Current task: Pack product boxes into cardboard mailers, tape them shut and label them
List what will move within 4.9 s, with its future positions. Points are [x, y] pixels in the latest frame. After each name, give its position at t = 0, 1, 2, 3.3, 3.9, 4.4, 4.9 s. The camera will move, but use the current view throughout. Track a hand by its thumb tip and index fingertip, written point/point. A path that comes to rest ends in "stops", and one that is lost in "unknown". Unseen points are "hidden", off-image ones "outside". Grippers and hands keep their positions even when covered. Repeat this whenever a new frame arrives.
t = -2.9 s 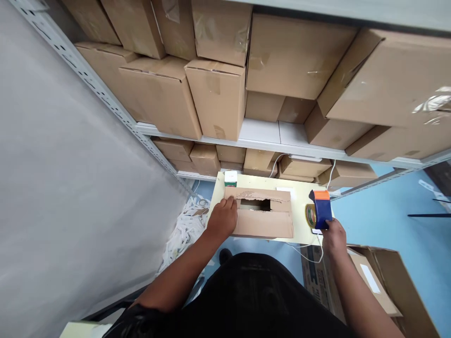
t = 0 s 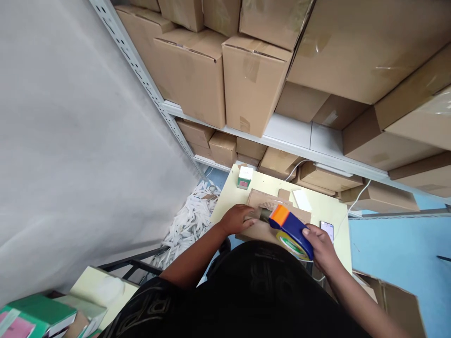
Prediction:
brown cardboard mailer box: [271, 218] [271, 218] [271, 218] [271, 218] [271, 218] [271, 218] [304, 235]
blue and orange tape dispenser: [290, 231] [269, 220] [274, 221] [352, 256] [328, 268] [309, 226] [312, 228]
left hand: [255, 220]/[258, 212] [253, 212]/[255, 209] [243, 209]/[245, 206] [260, 226]/[260, 205] [259, 225]/[259, 205] [258, 224]/[259, 205] [252, 206]/[250, 201]
right hand: [301, 228]/[302, 238] [275, 220]/[283, 227] [279, 219]/[287, 227] [355, 253]/[368, 262] [327, 251]/[332, 263] [306, 234]/[306, 236] [308, 235]/[301, 233]

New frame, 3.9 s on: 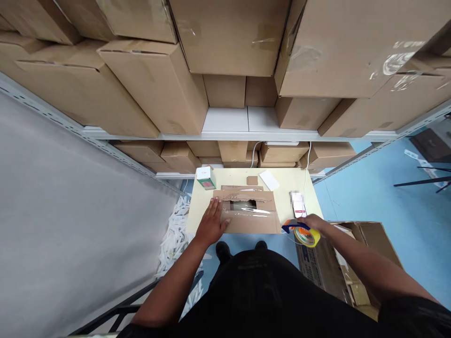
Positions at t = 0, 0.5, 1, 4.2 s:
brown cardboard mailer box: [246, 209] [246, 209] [246, 211] [261, 212]
blue and orange tape dispenser: [302, 232] [279, 201] stops
left hand: [228, 219]/[222, 200] [227, 218]/[223, 200] [216, 204]/[217, 199] [238, 220]/[225, 200]
right hand: [297, 218]/[303, 226] [278, 210]/[280, 212] [278, 210]/[274, 211] [292, 211]/[282, 209]

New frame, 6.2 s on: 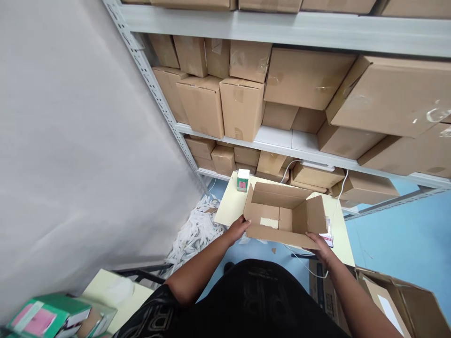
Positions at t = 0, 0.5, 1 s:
brown cardboard mailer box: [282, 216] [292, 226] [261, 261]
right hand: [304, 232]/[305, 235] [317, 228]/[319, 233] [280, 239]/[278, 234]

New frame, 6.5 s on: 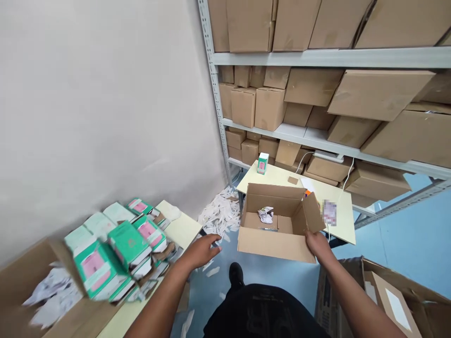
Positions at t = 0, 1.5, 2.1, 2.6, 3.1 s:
brown cardboard mailer box: [277, 222] [270, 182] stops
green and white product box: [262, 163] [260, 160] [273, 174] [273, 181] [268, 185]
left hand: [220, 248]/[223, 240] [268, 150]/[263, 150] [264, 158]/[263, 154] [264, 174]/[265, 171] [260, 175]/[263, 171]
right hand: [306, 230]/[307, 237] [305, 197]/[306, 202] [286, 165]/[286, 168] [282, 174]/[285, 179] [274, 179]/[276, 180]

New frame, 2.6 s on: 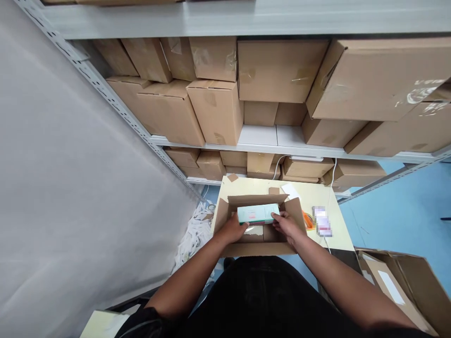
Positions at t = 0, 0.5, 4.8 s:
brown cardboard mailer box: [257, 230] [257, 230] outside
green and white product box: [258, 214] [254, 223] outside
right hand: [270, 212]/[275, 216] [263, 227]/[264, 222] outside

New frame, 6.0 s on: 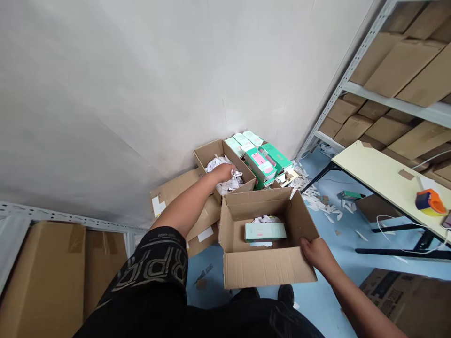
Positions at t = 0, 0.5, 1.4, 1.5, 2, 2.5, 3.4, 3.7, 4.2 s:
brown cardboard mailer box: [266, 237] [274, 234] [378, 219] [379, 211] [379, 169] [392, 154] [393, 144] stops
blue and orange tape dispenser: [430, 202] [430, 202] [430, 202] [430, 202] [430, 202] [430, 202] [430, 202] [430, 202] [418, 196]
second wad of crumpled paper: [230, 181] [378, 207] [378, 207] [378, 207] [378, 207] [378, 207] [378, 207] hidden hidden
left hand: [231, 178]/[235, 174] [258, 227]/[268, 209] [348, 209]/[335, 193] [353, 201]/[344, 191] [350, 152]/[350, 155] [370, 144]/[371, 139] [378, 122]/[374, 125] [391, 125]/[387, 130] [383, 138]/[383, 138]
right hand: [303, 238]/[301, 246] [311, 240]/[308, 246] [422, 245]/[411, 252] [423, 236]/[413, 244] [408, 190]/[400, 198] [414, 168]/[421, 163] [412, 158]/[420, 163] [411, 159]/[421, 161] [420, 189]/[421, 193]

